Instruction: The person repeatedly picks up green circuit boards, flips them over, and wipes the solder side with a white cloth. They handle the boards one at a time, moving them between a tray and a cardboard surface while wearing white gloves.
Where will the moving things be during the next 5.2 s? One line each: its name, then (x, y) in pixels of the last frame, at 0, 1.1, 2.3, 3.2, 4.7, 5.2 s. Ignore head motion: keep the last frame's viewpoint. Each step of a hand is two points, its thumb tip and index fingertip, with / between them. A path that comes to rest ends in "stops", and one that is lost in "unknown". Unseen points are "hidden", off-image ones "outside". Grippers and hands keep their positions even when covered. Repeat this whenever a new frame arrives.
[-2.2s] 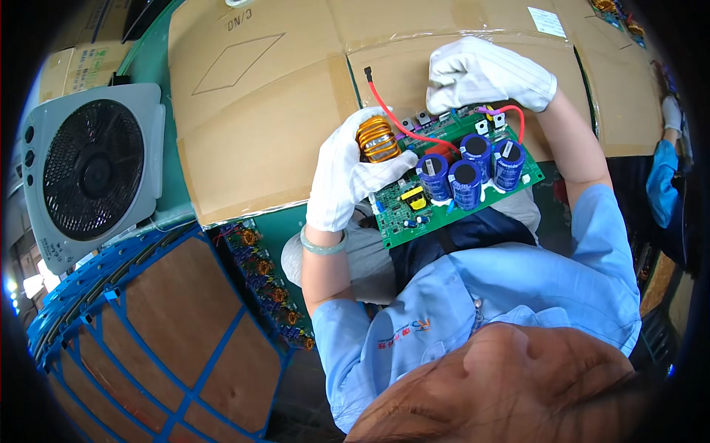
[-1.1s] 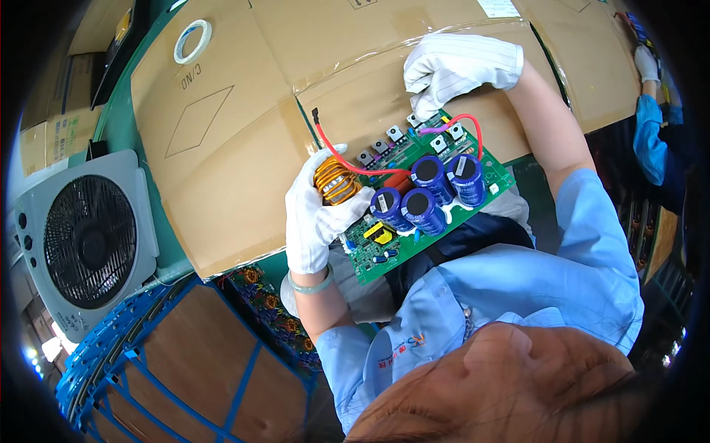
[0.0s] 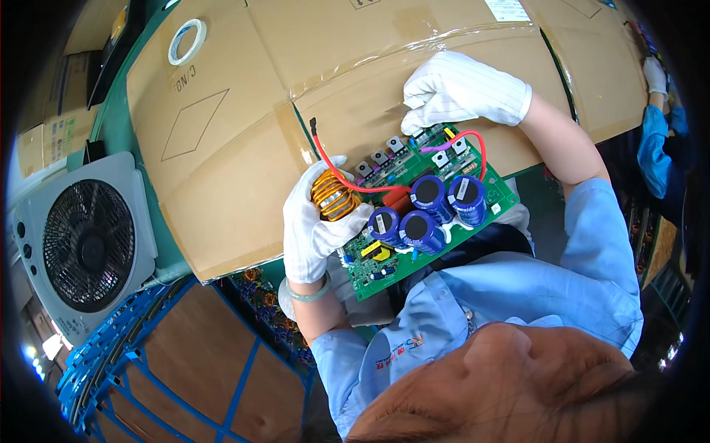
green circuit board with blue capacitors and copper coil: (410, 205) (397, 208) (363, 194) (405, 207) (357, 157) (352, 158)
small blade with white taped handle: hidden hidden hidden (429, 31) (449, 50) (453, 38)
left hand: (372, 208)/(337, 163) (358, 202)/(331, 157) (333, 182)/(318, 153) (370, 222)/(338, 175) (273, 186)/(268, 170) (227, 206)/(224, 186)
right hand: (409, 129)/(441, 97) (438, 161)/(431, 136) (455, 139)/(427, 111) (436, 34)/outside (428, 52)/(413, 35) (429, 48)/(414, 28)

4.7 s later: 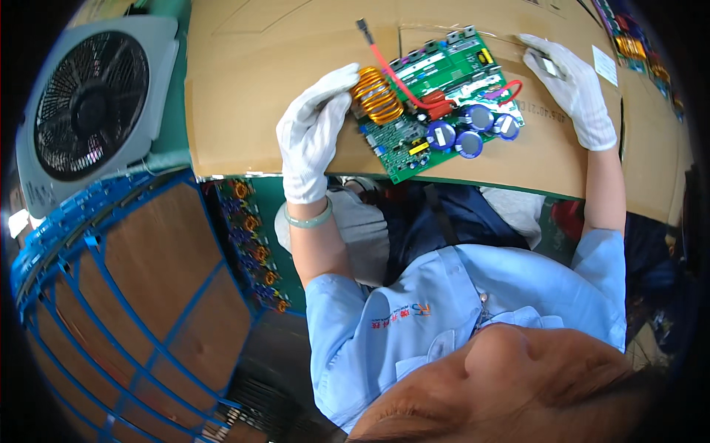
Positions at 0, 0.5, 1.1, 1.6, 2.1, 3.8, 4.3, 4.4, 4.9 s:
green circuit board with blue capacitors and copper coil: (438, 107) (433, 107) (433, 107) (433, 107) (433, 107) (378, 97) (440, 104) (438, 108) (439, 118)
small blade with white taped handle: (549, 66) (554, 60) (551, 60) (550, 59) (545, 59) (510, 45) (521, 142) (521, 163) (499, 169)
left hand: (343, 96)/(345, 79) (286, 94)/(290, 74) (234, 109)/(229, 90) (232, 112)/(227, 94) (253, 111)/(228, 90) (376, 138)/(347, 121) (496, 137)/(471, 109) (491, 140)/(470, 115) (488, 141)/(475, 130)
right hand: (531, 58)/(526, 39) (531, 56)/(525, 33) (528, 55)/(522, 32) (529, 54)/(522, 32) (526, 53)/(520, 31) (510, 51)/(499, 32) (543, 152)/(542, 129) (526, 174)/(527, 150) (508, 186)/(514, 171)

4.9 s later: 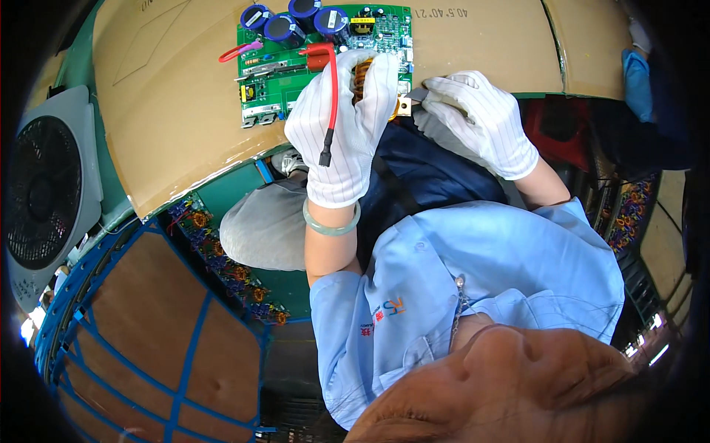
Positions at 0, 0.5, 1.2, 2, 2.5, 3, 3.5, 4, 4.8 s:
small blade with white taped handle: (419, 95) (418, 94) (420, 96) (422, 106) (421, 97) (421, 107) (421, 108) (485, 59) (554, 14)
right hand: (439, 110)/(437, 91) (440, 111)/(437, 94) (438, 112)/(437, 91) (439, 120)/(436, 97) (439, 114)/(438, 91) (441, 119)/(436, 97) (442, 124)/(437, 104) (440, 131)/(433, 110) (563, 27)/(567, 13)

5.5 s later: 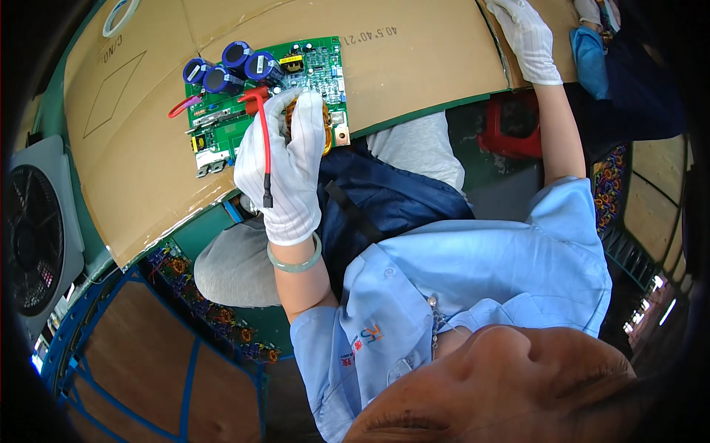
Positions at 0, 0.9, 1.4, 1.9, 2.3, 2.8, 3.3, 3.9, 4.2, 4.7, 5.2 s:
green circuit board with blue capacitors and copper coil: (263, 105) (266, 103) (265, 106) (265, 106) (265, 106) (262, 105) (326, 106) (321, 106) (327, 106) (329, 111) (337, 107)
small blade with white taped handle: hidden (497, 19) (385, 101) (363, 120) (345, 137) (321, 160) (442, 68) hidden hidden hidden hidden
left hand: (304, 100)/(290, 96) (312, 97)/(298, 96) (323, 172)/(318, 155) (361, 198)/(354, 202) (160, 214)/(191, 216) (165, 165)/(131, 168) (295, 141)/(236, 57) (281, 102)/(254, 63) (240, 114)/(229, 65) (252, 121)/(245, 74) (180, 129)/(185, 102)
right hand: (494, 9)/outside (504, 35)/(505, 19) (400, 110)/(389, 83) (380, 202)/(354, 184) (377, 175)/(353, 155) (313, 153)/(286, 98) (401, 99)/(372, 34) (389, 107)/(340, 40) (403, 98)/(364, 38) (415, 105)/(385, 39) (414, 100)/(400, 27)

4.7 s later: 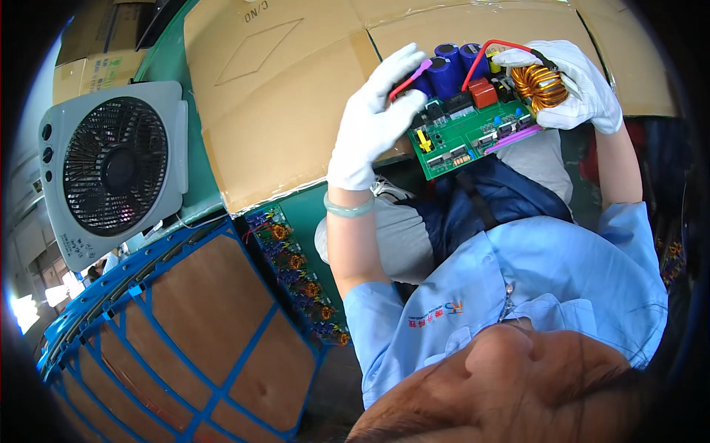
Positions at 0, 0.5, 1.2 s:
left hand: (425, 99)/(417, 59) (351, 91)/(355, 69) (473, 145)/(434, 56)
right hand: (544, 116)/(524, 56) (544, 112)/(534, 48) (536, 116)/(503, 57)

